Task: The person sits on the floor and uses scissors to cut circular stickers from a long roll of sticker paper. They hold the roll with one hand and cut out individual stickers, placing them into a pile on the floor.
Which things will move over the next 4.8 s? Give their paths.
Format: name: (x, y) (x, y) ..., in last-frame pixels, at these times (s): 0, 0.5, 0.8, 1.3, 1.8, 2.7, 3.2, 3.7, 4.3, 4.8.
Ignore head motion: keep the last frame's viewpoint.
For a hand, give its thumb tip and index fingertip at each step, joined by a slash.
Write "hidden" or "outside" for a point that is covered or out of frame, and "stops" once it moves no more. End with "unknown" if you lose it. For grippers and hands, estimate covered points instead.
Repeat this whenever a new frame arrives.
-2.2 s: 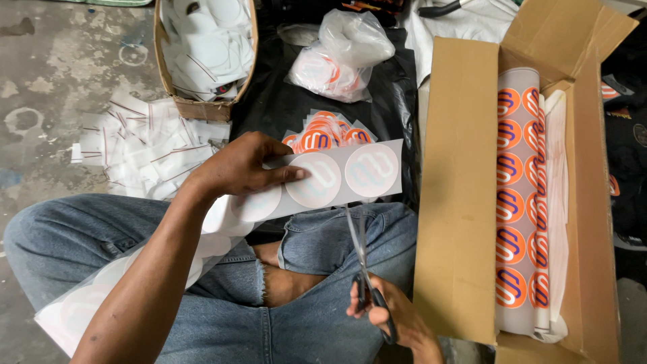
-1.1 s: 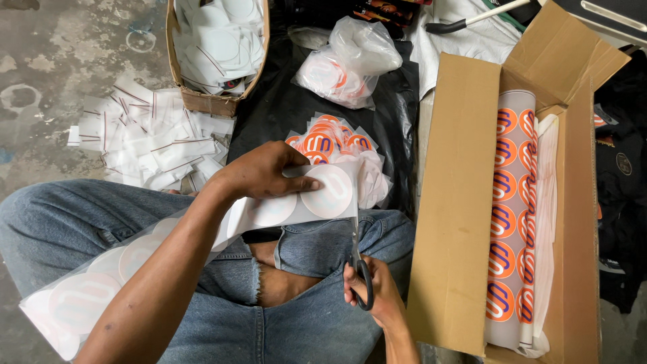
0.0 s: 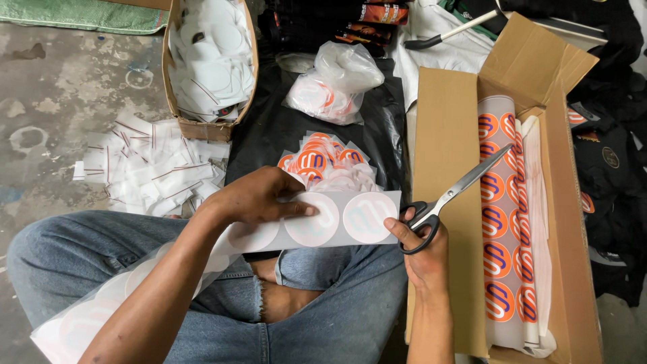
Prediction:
black-handled scissors: (435, 208) (438, 208) (364, 279) (340, 250) (344, 251) (388, 217) (429, 211) (360, 273) (336, 255) (338, 259)
short strip of round logo stickers: (303, 220) (304, 217) (291, 192) (296, 208) (296, 207) (287, 236) (315, 226) (298, 192) (315, 214) (316, 214)
left hand: (308, 209)/(302, 207) (309, 202)/(307, 201) (303, 183)/(274, 185) (310, 198)/(278, 193) (310, 196)/(281, 194) (324, 220)/(322, 218) (307, 216)/(309, 211) (296, 189)/(280, 193) (312, 207)/(290, 207) (312, 207)/(295, 208)
right hand: (388, 220)/(404, 218) (402, 217)/(411, 216) (368, 318)/(350, 311) (350, 287)/(326, 282) (333, 277)/(337, 283) (348, 236)/(364, 233) (382, 227)/(398, 224) (357, 308)/(346, 300) (345, 294)/(326, 289) (335, 280)/(328, 293)

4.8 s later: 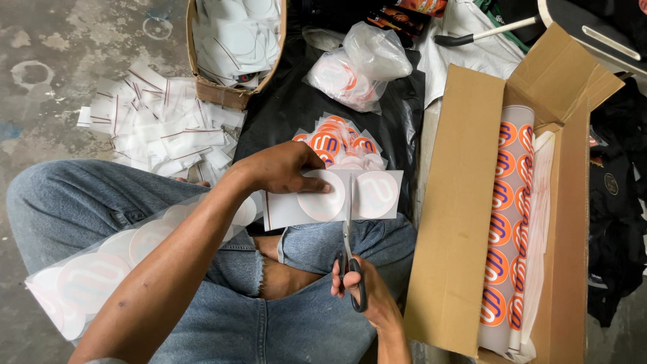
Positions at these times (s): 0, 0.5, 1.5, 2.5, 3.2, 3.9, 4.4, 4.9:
black-handled scissors: (347, 246) (342, 245) (354, 229) (377, 237) (348, 231) (353, 225) (394, 220) (360, 223)
short strip of round logo stickers: (332, 198) (303, 201) (314, 196) (359, 159) (367, 185) (343, 190) (217, 103) hidden
left hand: (329, 190)/(310, 188) (323, 195)/(312, 197) (333, 194)/(318, 192) (334, 157)/(320, 171) (346, 182)/(329, 195) (347, 196)/(325, 200) (240, 117)/(185, 112) (321, 207)/(340, 187)
right hand: (343, 267)/(332, 278) (332, 280)/(331, 276) (340, 256)/(342, 261) (364, 265)/(351, 249) (345, 258)/(328, 259) (339, 240)/(338, 262) (372, 230)/(374, 236) (345, 242)/(355, 237)

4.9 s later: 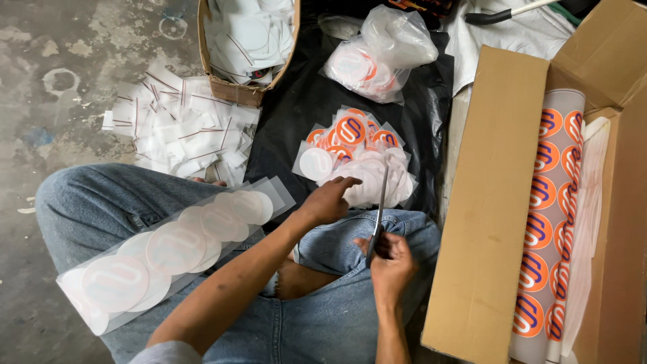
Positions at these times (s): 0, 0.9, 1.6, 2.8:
black-handled scissors: (379, 222) (343, 321) stops
long strip of round logo stickers: (174, 248) (206, 231) (210, 243) (248, 238)
long strip of white circle stickers: (178, 261) (214, 243) (217, 252) hidden
left hand: (340, 204)/(360, 183) (232, 201)/(241, 193) (251, 211)/(257, 212) (20, 327)/(31, 330)
right hand: (364, 241)/(374, 236) (337, 314)/(353, 291) (344, 195)/(336, 197) (425, 169)/(428, 157)

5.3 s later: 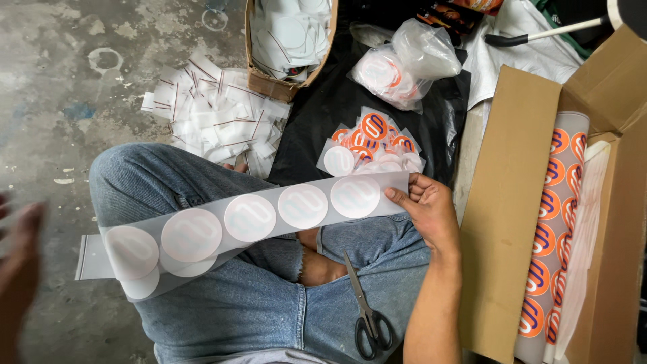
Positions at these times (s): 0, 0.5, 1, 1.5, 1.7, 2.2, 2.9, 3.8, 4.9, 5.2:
black-handled scissors: (364, 308) (364, 308) (369, 300) (372, 292) (336, 257) (316, 251) (319, 229) (323, 163) (392, 269) (396, 256)
long strip of round logo stickers: (251, 217) (255, 222) (234, 199) (222, 197) (217, 204) (205, 198) (213, 207) (193, 201) (272, 220) (271, 219)
left hand: (37, 204)/(15, 196) (335, 184)/(318, 191) (277, 158)/(271, 168) (260, 157)/(247, 171) (254, 166)/(232, 181) (239, 160)/(222, 175) (249, 169)/(217, 184) (231, 160)/(230, 167) (368, 183)/(343, 190) (368, 187)/(341, 193)
right hand: (387, 191)/(390, 179) (407, 213)/(418, 197) unknown

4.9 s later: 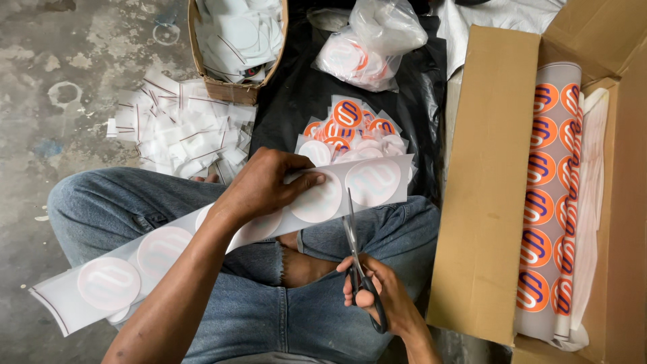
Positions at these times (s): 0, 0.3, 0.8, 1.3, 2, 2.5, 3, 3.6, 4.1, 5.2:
black-handled scissors: (357, 263) (354, 251) (354, 248) (355, 244) (406, 196) (434, 213) (346, 259) (350, 251) (355, 239) (424, 209)
long strip of round logo stickers: (227, 231) (227, 230) (222, 231) (219, 239) (210, 243) (218, 235) (237, 224) (238, 226) (216, 233) (275, 227)
left hand: (323, 177)/(300, 189) (324, 182)/(299, 192) (325, 182)/(301, 191) (328, 187)/(306, 193) (347, 199)/(342, 195) (308, 193)/(275, 197) (322, 188)/(290, 191) (321, 188)/(292, 189) (327, 194)/(306, 197) (314, 217)/(289, 214)
right hand: (358, 295)/(339, 273) (359, 284)/(337, 264) (349, 274)/(342, 265) (351, 269)/(342, 258) (367, 215)/(387, 203) (401, 233)/(410, 216) (348, 292)/(331, 270) (345, 271)/(341, 265) (341, 256)/(344, 255) (385, 226)/(406, 215)

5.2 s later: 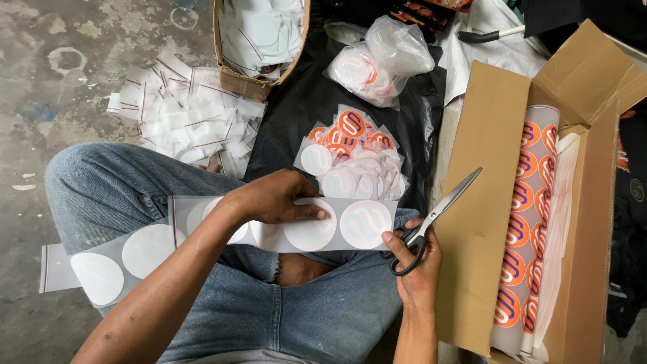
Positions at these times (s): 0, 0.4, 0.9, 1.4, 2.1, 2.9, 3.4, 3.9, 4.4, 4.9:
black-handled scissors: (427, 222) (416, 243) (354, 258) (354, 255) (403, 225) (449, 220) (387, 269) (359, 248) stops
long strip of round logo stickers: (283, 224) (279, 201) (295, 214) (293, 211) (296, 211) (323, 224) (303, 179) (322, 201) (324, 200) (297, 206)
left hand: (325, 218)/(299, 213) (318, 181)/(295, 184) (340, 200)/(315, 198) (337, 196)/(317, 195) (360, 199)/(330, 191) (334, 218)/(334, 211) (320, 172)/(293, 170) (341, 193)/(317, 190) stops
right hand: (388, 235)/(408, 227) (399, 273)/(394, 249) (361, 301)/(337, 269) (340, 275)/(344, 273) (379, 242)/(383, 234) (405, 234)/(429, 225) (393, 286)/(369, 265) (363, 282)/(339, 258) (360, 278)/(342, 260) (349, 273)/(347, 263)

